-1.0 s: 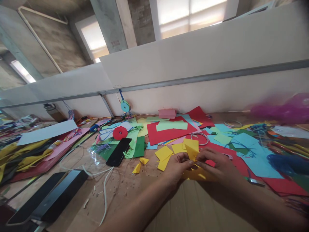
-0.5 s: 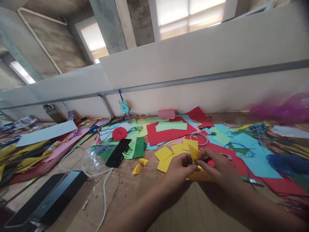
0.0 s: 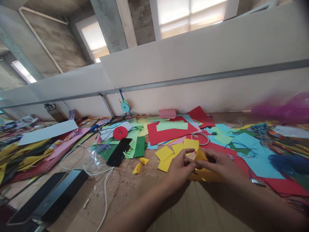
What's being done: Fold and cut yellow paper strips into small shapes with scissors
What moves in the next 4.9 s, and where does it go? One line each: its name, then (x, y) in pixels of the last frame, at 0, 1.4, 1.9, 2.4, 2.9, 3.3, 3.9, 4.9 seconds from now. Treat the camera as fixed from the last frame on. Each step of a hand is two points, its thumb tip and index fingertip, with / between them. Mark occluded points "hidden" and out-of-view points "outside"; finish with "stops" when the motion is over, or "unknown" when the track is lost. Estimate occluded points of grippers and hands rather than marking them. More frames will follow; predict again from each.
small folded yellow paper: (200, 157) (202, 158) (202, 159) (200, 159) (199, 157) (195, 157) (195, 161) (192, 164)
left hand: (198, 163)/(196, 153) (196, 156)/(195, 163) (196, 157)/(193, 165) (196, 159)/(197, 164) (195, 158)/(193, 164) (196, 157)/(192, 161) (197, 157)/(194, 162) (193, 156)/(188, 161)

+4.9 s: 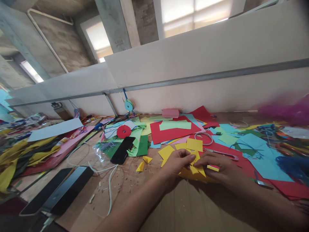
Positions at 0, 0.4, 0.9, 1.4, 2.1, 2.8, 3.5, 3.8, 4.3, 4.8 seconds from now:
small folded yellow paper: (196, 164) (196, 164) (196, 162) (200, 161) (201, 160) (199, 159) (200, 158) (199, 157) (199, 157) (197, 161)
left hand: (198, 156)/(192, 160) (201, 157)/(194, 161) (201, 158)/(195, 162) (201, 160)/(200, 166) (202, 162)/(203, 169) (198, 155)/(197, 161) (200, 155)/(201, 160) (199, 154)/(198, 158) (199, 156)/(195, 159) (195, 159)/(197, 162)
right hand: (203, 168)/(195, 169) (202, 167)/(198, 168) (198, 162)/(201, 167) (200, 163)/(206, 169) (200, 162)/(205, 169) (201, 158)/(206, 161) (203, 155)/(208, 165) (203, 154)/(206, 163) (204, 155)/(202, 155) (202, 161)/(204, 164)

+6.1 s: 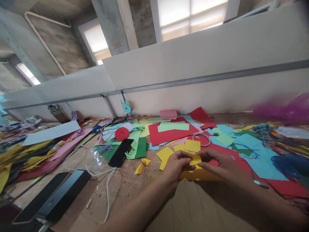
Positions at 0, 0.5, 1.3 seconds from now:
left hand: (193, 160)/(190, 157) (197, 157)/(198, 162) (199, 159)/(198, 167)
right hand: (199, 163)/(197, 158) (201, 156)/(201, 161) (200, 156)/(204, 164)

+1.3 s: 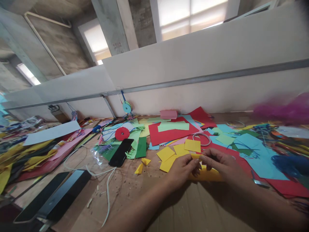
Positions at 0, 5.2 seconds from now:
small folded yellow paper: (198, 159) (152, 176)

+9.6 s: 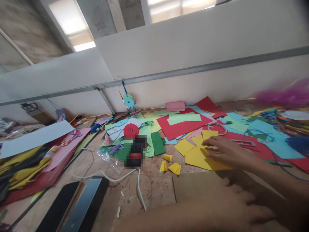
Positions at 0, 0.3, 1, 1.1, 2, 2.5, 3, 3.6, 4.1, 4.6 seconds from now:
long yellow paper strip: (207, 160) (207, 160) (207, 160) (207, 160) (207, 159) (235, 137) (244, 163) (235, 164) (240, 165) (243, 164)
pink-handled snip scissors: (241, 142) (241, 142) (241, 142) (241, 142) (241, 142) (241, 142) (241, 142) (241, 142) (236, 141) (254, 141)
left hand: outside/(276, 214) outside/(278, 214) outside/(277, 215) outside/(277, 215) outside/(290, 216) (224, 146)/(214, 143) (217, 142)/(211, 150) (218, 150)/(211, 152) (222, 156)/(215, 154) (223, 157)/(220, 158)
right hand: (207, 153)/(203, 146) (215, 159)/(216, 153) (203, 159)/(195, 151) (203, 159)/(195, 151) (205, 151)/(206, 149) (224, 122)/(223, 126) (246, 137)/(238, 138) (256, 155)/(250, 155) (248, 145)/(240, 145) (255, 150)/(248, 145)

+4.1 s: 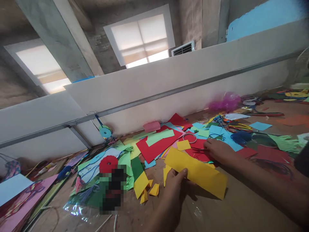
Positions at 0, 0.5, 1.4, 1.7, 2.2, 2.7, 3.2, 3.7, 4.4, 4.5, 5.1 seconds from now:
long yellow paper strip: (196, 173) (198, 172) (206, 177) (209, 182) (206, 181) (208, 179) (210, 182) stops
pink-handled snip scissors: (200, 149) (206, 147) (203, 157) (202, 161) (200, 159) (198, 161) stops
left hand: (188, 168)/(186, 167) (188, 168)/(191, 170) (193, 170)/(194, 173) (188, 166)/(188, 164) (188, 168)/(193, 177) (190, 169)/(194, 174) (191, 170)/(193, 172) (191, 170)/(194, 172) (193, 171)/(194, 171) stops
right hand: (210, 150)/(206, 151) (211, 154)/(207, 150) (202, 166)/(202, 165) (202, 169)/(205, 170) (204, 160)/(198, 161) (201, 164)/(200, 169) stops

